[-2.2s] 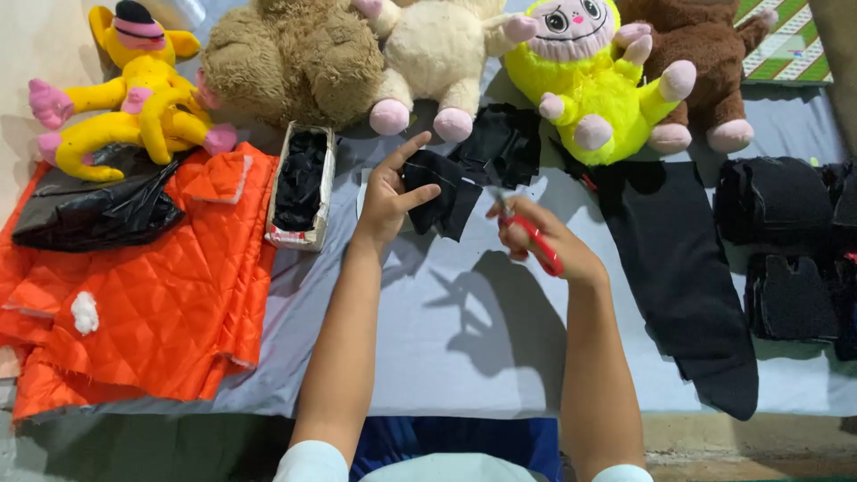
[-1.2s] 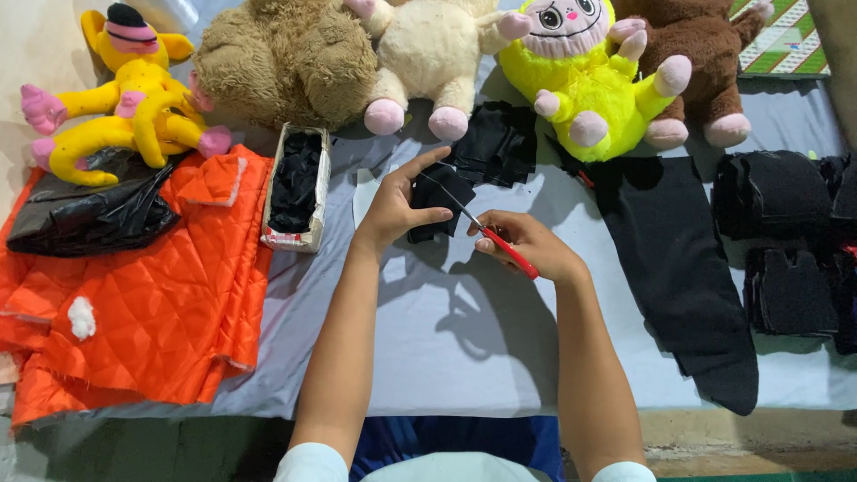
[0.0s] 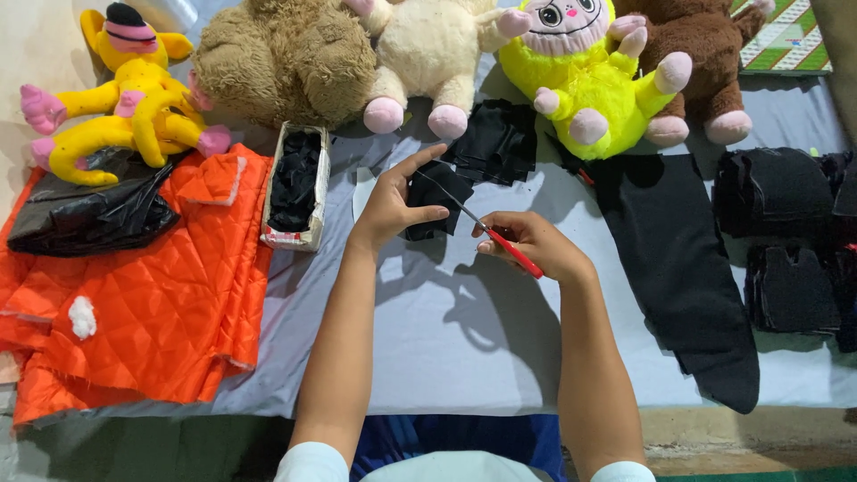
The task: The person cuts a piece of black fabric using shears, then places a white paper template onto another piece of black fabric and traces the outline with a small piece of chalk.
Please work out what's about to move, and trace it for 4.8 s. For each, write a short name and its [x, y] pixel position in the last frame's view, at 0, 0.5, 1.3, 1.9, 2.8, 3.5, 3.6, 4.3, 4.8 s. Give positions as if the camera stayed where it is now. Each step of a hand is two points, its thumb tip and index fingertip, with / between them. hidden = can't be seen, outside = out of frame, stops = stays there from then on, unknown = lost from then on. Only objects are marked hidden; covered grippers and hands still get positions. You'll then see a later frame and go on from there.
red-handled scissors: [490, 233] [491, 233] [509, 193] [524, 183] [480, 230] [479, 227] [479, 227] [484, 225] [513, 188]
small black fabric piece: [437, 198] [438, 198] [463, 224] [447, 219] [438, 209] [439, 208] [439, 208] [437, 206] [459, 227]
left hand: [453, 221]/[445, 150] [450, 219]/[443, 151] [467, 211]/[471, 172] [442, 189]/[458, 178] [452, 216]/[453, 167] [451, 217]/[450, 166] [451, 219]/[452, 167] [449, 215]/[447, 159] [472, 220]/[477, 177]
right hand: [480, 248]/[476, 238] [481, 249]/[476, 238] [487, 193]/[494, 182] [507, 183]/[511, 171] [470, 243]/[467, 239] [469, 240]/[465, 231] [469, 241]/[465, 231] [475, 240]/[471, 231] [493, 191]/[497, 182]

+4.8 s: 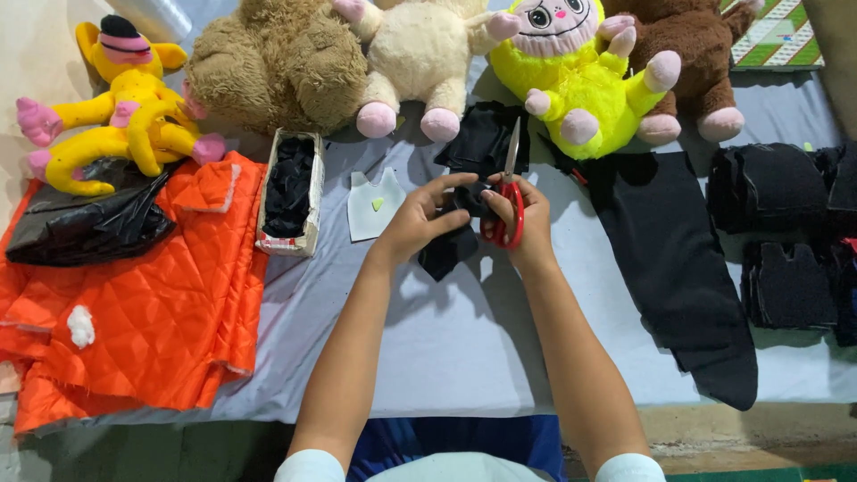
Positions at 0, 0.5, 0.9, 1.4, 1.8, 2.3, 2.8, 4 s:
red-handled scissors: [508, 189] [522, 186] [498, 233] [497, 236] [488, 235] [482, 231] stops
small black fabric piece: [455, 228] [450, 223] [443, 222] [438, 213] [438, 214] stops
left hand: [468, 221]/[471, 178] [440, 190]/[453, 177] [442, 204]/[445, 171] [438, 198]/[434, 157] [441, 202]/[437, 156] [445, 214]/[447, 161] [445, 210]/[447, 170] [446, 214]/[447, 171]
right hand: [488, 192]/[492, 182] [500, 190]/[512, 177] [491, 245]/[488, 242] [491, 252]/[489, 250] [479, 249]/[477, 248] [471, 242]/[467, 242] stops

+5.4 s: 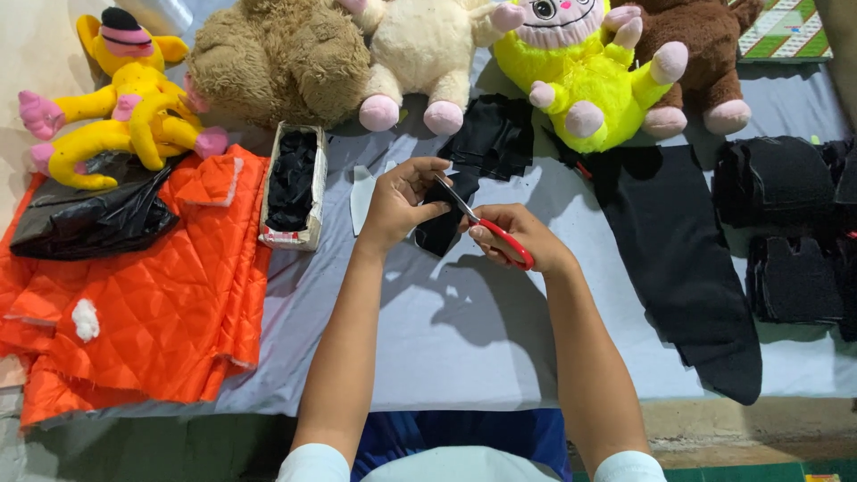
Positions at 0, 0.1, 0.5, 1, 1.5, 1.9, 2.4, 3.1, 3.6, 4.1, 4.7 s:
red-handled scissors: [482, 222] [482, 222] [482, 225] [501, 196] [487, 196] [481, 193] [505, 187] [509, 185] [497, 185] [488, 189] [484, 197]
small black fabric piece: [442, 214] [442, 214] [441, 215] [444, 215] [448, 217] [448, 218] [463, 218] [455, 193] [453, 207] [451, 214] [455, 215]
left hand: [448, 210]/[446, 165] [447, 210]/[446, 166] [449, 209]/[446, 167] [456, 210]/[449, 163] [455, 204]/[450, 165] [455, 201]/[456, 169] [470, 231]/[470, 189] [446, 188]/[439, 149] [451, 184]/[455, 156] [442, 191]/[457, 171] [451, 195]/[459, 173]
right hand: [472, 230]/[465, 238] [469, 229]/[466, 242] [467, 229]/[474, 251] [486, 205]/[483, 186] [460, 213]/[471, 189] [455, 214]/[467, 184] [476, 205]/[491, 180] [477, 191]/[499, 169] [470, 203]/[484, 176] [462, 208]/[474, 179] [467, 222]/[473, 193]

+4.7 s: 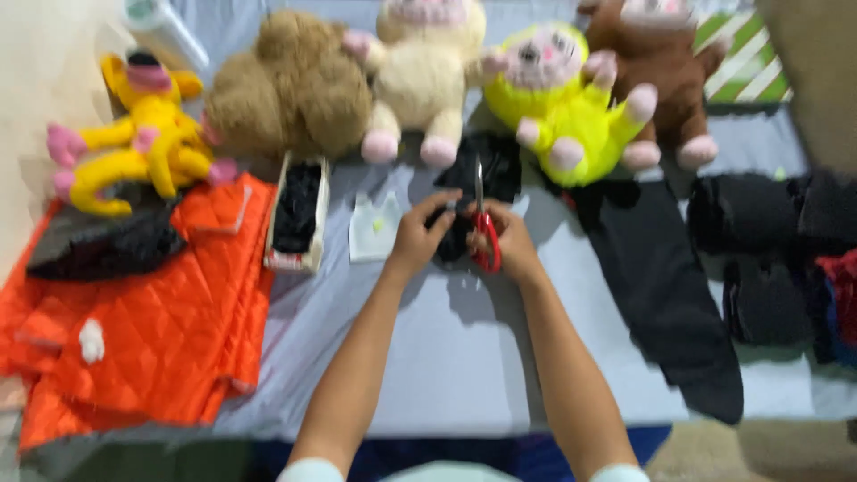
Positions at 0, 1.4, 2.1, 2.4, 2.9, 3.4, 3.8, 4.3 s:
red-handled scissors: [482, 218] [499, 204] [488, 205] [486, 203] [481, 225] [473, 232] stops
small black fabric piece: [455, 234] [459, 220] [457, 221] [451, 215] [430, 201] [437, 203] stops
left hand: [452, 215]/[459, 196] [444, 209]/[443, 180] [446, 212]/[463, 204] [451, 214]/[459, 205] [435, 199]/[426, 173] [445, 210]/[431, 170] stops
right hand: [466, 241]/[471, 214] [470, 222]/[484, 196] [463, 224]/[474, 196] [463, 224]/[472, 196] [471, 222]/[466, 232] [465, 238]/[458, 234] stops

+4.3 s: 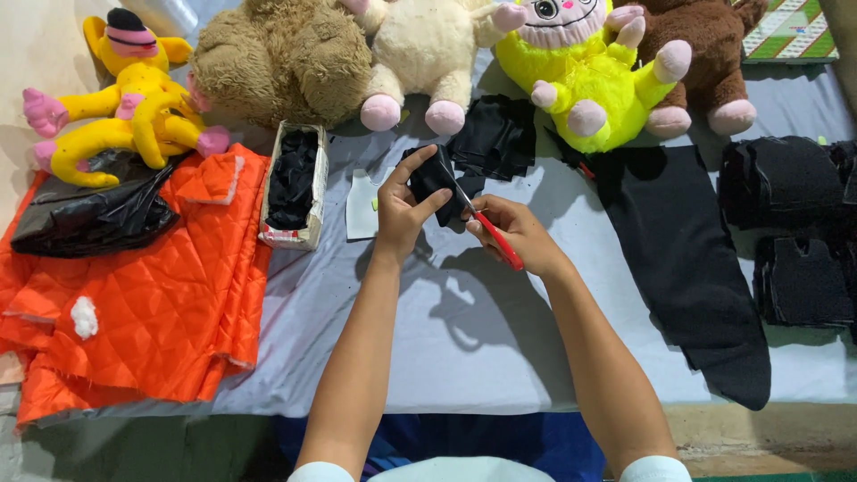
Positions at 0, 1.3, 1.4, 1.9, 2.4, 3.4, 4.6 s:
red-handled scissors: [479, 218] [479, 214] [478, 214] [485, 214] [484, 216] [484, 211] [491, 205]
left hand: [452, 193]/[432, 149] [448, 192]/[423, 146] [450, 192]/[422, 145] [445, 191]/[418, 145] [467, 205]/[444, 148] stops
right hand: [469, 226]/[464, 219] [468, 224]/[464, 217] [467, 223]/[462, 217] [477, 211]/[466, 224] [476, 212]/[467, 225] [473, 213]/[464, 212] [475, 207]/[472, 206]

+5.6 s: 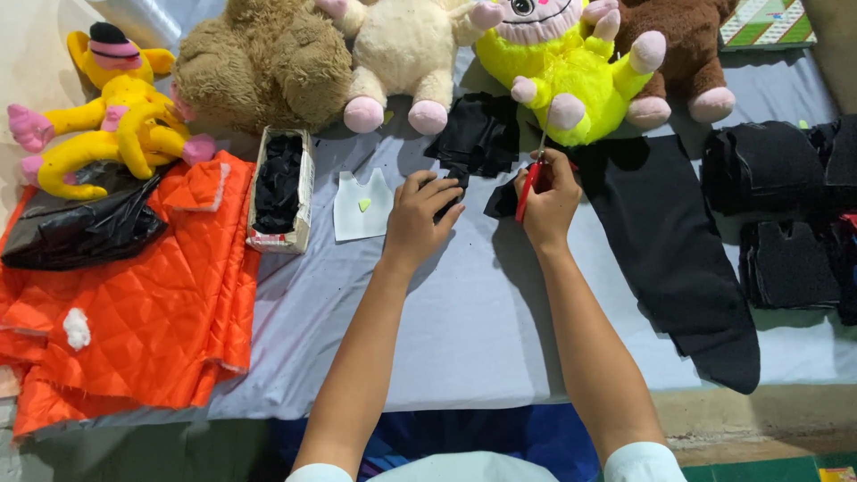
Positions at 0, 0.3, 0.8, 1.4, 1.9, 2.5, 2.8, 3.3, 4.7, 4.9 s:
red-handled scissors: [536, 166] [533, 168] [528, 168] [516, 175] [497, 205] [505, 185] [500, 185] [520, 176] [496, 191] [499, 186]
small black fabric piece: [505, 199] [503, 201] [501, 204] [497, 205] [480, 239] [466, 219] [449, 190] [473, 195] [463, 222] [459, 210]
left hand: [465, 204]/[463, 192] [449, 199]/[461, 190] [374, 164]/[378, 162] [457, 199]/[465, 182] [478, 239]/[481, 231] [458, 213]/[456, 182] [430, 191]/[429, 153] [440, 197]/[453, 161] [460, 205]/[465, 185] [441, 192]/[454, 181]
right hand: [523, 170]/[535, 154] [521, 171]/[532, 153] [516, 174]/[527, 156] [496, 186]/[505, 165] [482, 231]/[479, 205] [484, 199]/[491, 175] [492, 180]/[486, 181] [505, 183]/[510, 164] [479, 210]/[482, 186] [490, 193]/[485, 180]

